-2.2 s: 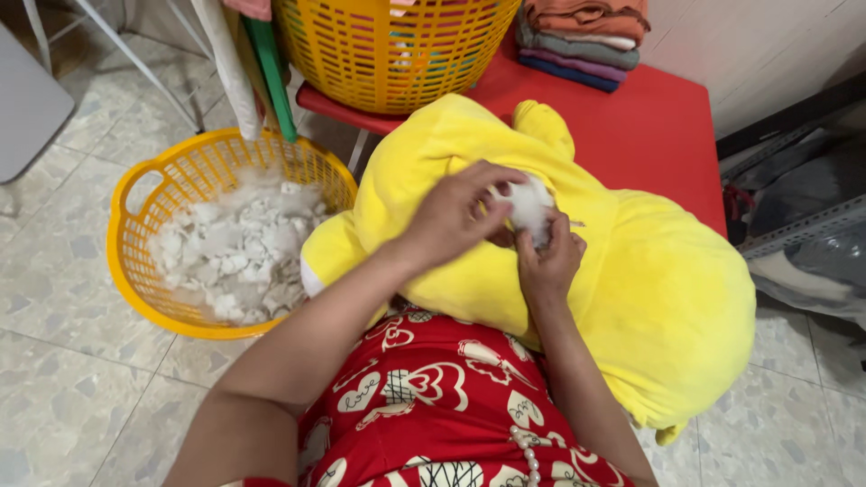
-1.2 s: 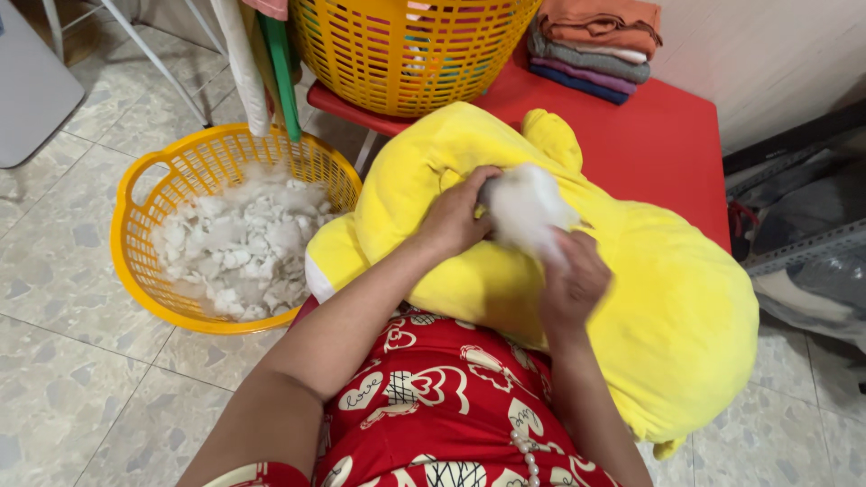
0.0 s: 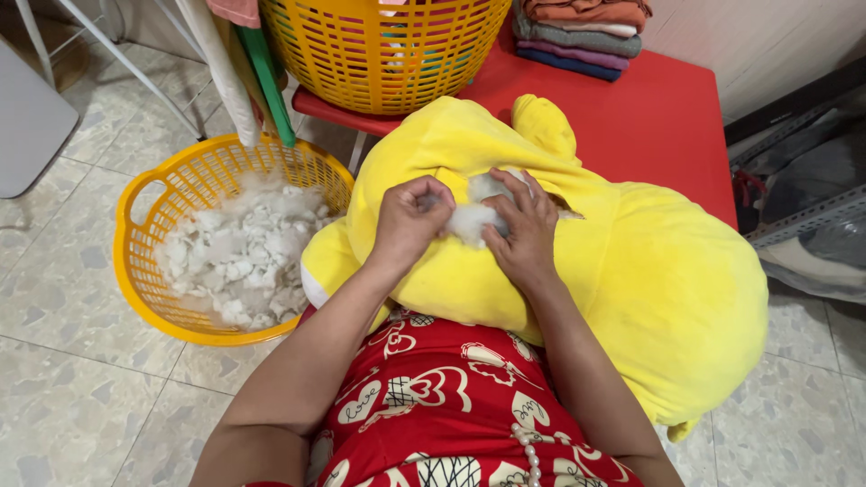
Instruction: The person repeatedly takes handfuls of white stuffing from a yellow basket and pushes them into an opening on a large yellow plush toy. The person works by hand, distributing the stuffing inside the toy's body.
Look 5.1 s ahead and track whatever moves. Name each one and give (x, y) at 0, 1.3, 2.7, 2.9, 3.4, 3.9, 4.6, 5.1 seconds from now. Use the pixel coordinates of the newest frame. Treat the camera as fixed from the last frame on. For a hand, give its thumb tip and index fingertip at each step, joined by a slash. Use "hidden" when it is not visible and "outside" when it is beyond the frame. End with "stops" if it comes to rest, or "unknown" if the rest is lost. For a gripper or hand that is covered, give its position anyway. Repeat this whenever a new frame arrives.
wad of white stuffing: (480, 214) (503, 211) (516, 228) (490, 230) (478, 230) (508, 222) (520, 225) (516, 211)
left hand: (452, 207)/(452, 207) (244, 196)/(252, 183) (509, 215)/(523, 207) (464, 235)/(471, 221) (413, 229)/(422, 215) (298, 203)/(297, 193) (510, 248)/(513, 199) (507, 259)/(492, 187)
right hand: (487, 231)/(486, 210) (503, 231)/(508, 204) (523, 239)/(546, 185) (497, 255)/(494, 222) (506, 249)/(492, 225) (524, 236)/(516, 221) (542, 246)/(561, 205) (533, 221)/(534, 202)

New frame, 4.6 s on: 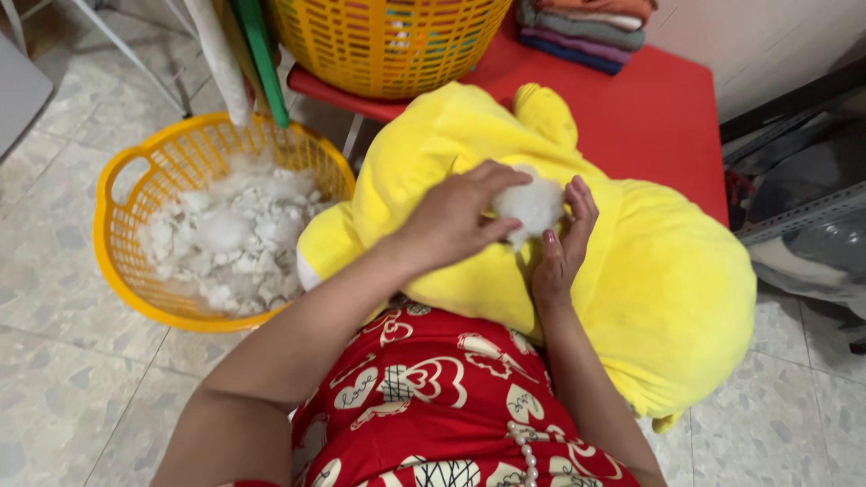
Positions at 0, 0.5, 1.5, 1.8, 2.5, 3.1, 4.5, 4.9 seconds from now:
large yellow plush toy: (552, 250) (559, 246) (556, 247) (557, 248) (553, 249) (564, 232) (557, 241) (564, 249)
wad of white stuffing: (529, 206) (519, 192) (510, 205) (511, 208) (487, 196) (536, 189) (526, 197) (517, 204)
left hand: (519, 228)/(525, 178) (512, 239)/(503, 164) (478, 196)/(480, 192) (465, 218)/(467, 215) (393, 175)/(394, 174) (233, 185)/(202, 175) (517, 216)/(523, 189) (514, 215)/(524, 189)
right hand: (549, 228)/(570, 186) (537, 203)/(539, 183) (533, 212)/(533, 199) (519, 230)/(536, 185) (500, 220)/(491, 187) (531, 211)/(563, 168) (550, 211)/(572, 179) (522, 218)/(534, 199)

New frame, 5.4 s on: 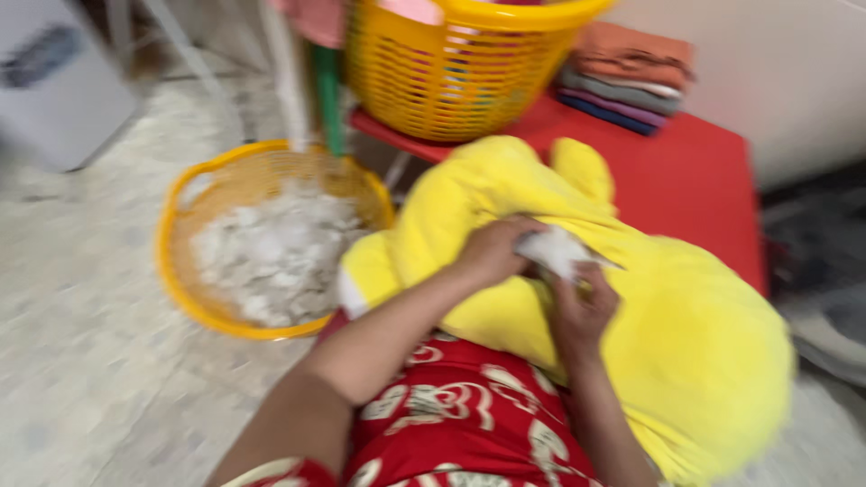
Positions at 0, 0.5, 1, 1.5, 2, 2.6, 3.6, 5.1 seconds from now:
large yellow plush toy: (575, 298) (562, 267) (537, 248) (530, 246) (530, 252) (551, 275) (515, 258) hidden
wad of white stuffing: (555, 252) (563, 250) (564, 255) (558, 259) (541, 265) (526, 252) (515, 248) hidden
pile of white stuffing: (275, 254) (275, 254) (275, 254) (275, 254) (275, 254) (275, 254) (285, 251) (299, 241)
left hand: (527, 262)/(541, 230) (543, 276)/(550, 228) (551, 272)/(554, 251) (544, 263)/(543, 247) (525, 270)/(520, 270) (354, 196)/(360, 195) (351, 254)/(338, 219) (341, 237)/(337, 217)
right hand: (557, 276)/(568, 274) (566, 268)/(579, 265) (542, 243)/(536, 232) (535, 241)/(532, 237) (544, 265)/(546, 266) (528, 263)/(533, 243) (512, 260)/(510, 231) unknown

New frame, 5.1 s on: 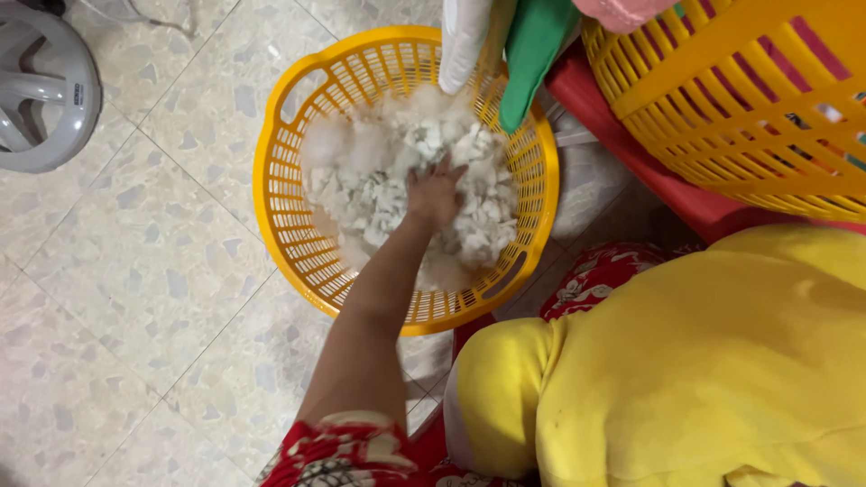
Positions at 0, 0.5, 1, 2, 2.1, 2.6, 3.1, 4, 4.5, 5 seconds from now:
large yellow plush toy: hidden hidden hidden (757, 421) (770, 450) (803, 455) (785, 409) (816, 400) (816, 412) (817, 451)
wad of white stuffing: hidden hidden hidden (776, 443) (791, 466) outside (860, 477) outside outside outside
pile of white stuffing: (406, 187) (412, 187) (409, 180) (417, 349) stops
left hand: (459, 193)/(459, 159) (390, 126)/(348, 115) (463, 184)/(452, 148) (448, 263)/(446, 227) (519, 303)/(520, 264) outside outside outside (808, 467)/outside (808, 446)/(851, 419)

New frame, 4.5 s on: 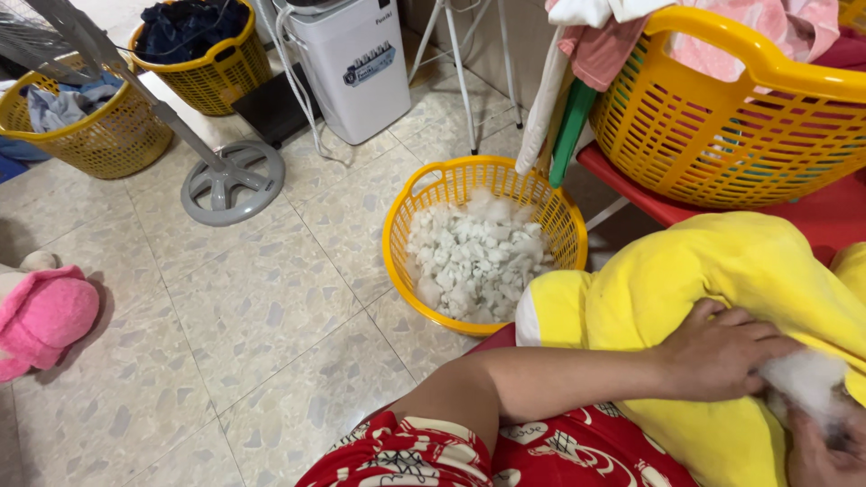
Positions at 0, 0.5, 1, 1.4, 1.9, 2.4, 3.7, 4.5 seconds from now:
large yellow plush toy: (765, 358) (758, 363) (797, 431) (788, 422) (801, 436) (798, 430) (786, 419) (812, 436)
wad of white stuffing: (808, 383) (806, 378) (755, 353) (720, 332) (744, 340) (747, 346) (726, 350) (762, 363)
left hand: (759, 386)/(803, 346) (754, 366)/(776, 340) (714, 336)/(716, 323) (687, 292)/(687, 290) (714, 332)/(718, 296) (717, 326)/(727, 318) (665, 321)/(663, 335) (566, 241)/(568, 252)
right hand: (797, 408)/(809, 395) (762, 397)/(837, 373) (735, 374)/(804, 345) (739, 371)/(759, 353) (740, 379)/(772, 360) (738, 380)/(772, 360) (743, 387)/(763, 374) (753, 390)/(783, 368)

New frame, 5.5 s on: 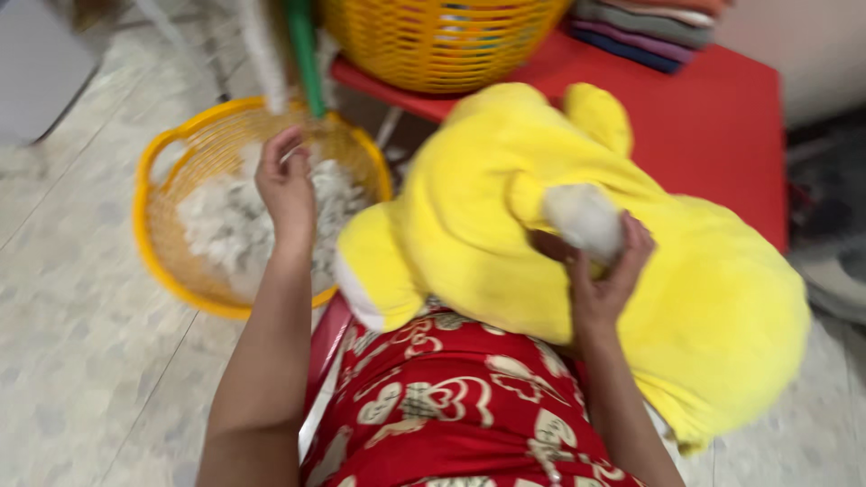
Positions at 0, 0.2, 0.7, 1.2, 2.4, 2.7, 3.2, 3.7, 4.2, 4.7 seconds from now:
large yellow plush toy: (595, 257) (603, 259) (611, 260) (593, 247) (602, 216) (601, 211) (620, 226) (622, 220) (609, 217) (608, 220)
wad of white stuffing: (585, 221) (590, 209) (600, 217) (560, 197) (512, 171) (484, 165) (502, 152) (543, 177) hidden hidden
left hand: (300, 152)/(301, 140) (499, 183)/(513, 164) (585, 244)/(627, 191) (542, 212)/(555, 188) (497, 169)/(499, 155) (477, 168)/(475, 145) (499, 178)/(492, 112) (525, 202)/(529, 156) (562, 301)/(558, 293) (569, 220)/(550, 201)
right hand: (579, 251)/(625, 216) (582, 242)/(647, 204) (595, 234)/(614, 219) (596, 230)/(637, 180) (604, 171)/(606, 161) (565, 135)/(567, 121) (578, 147)/(584, 128) (596, 187)/(610, 165) (616, 156)/(619, 152) (608, 165)/(608, 162)

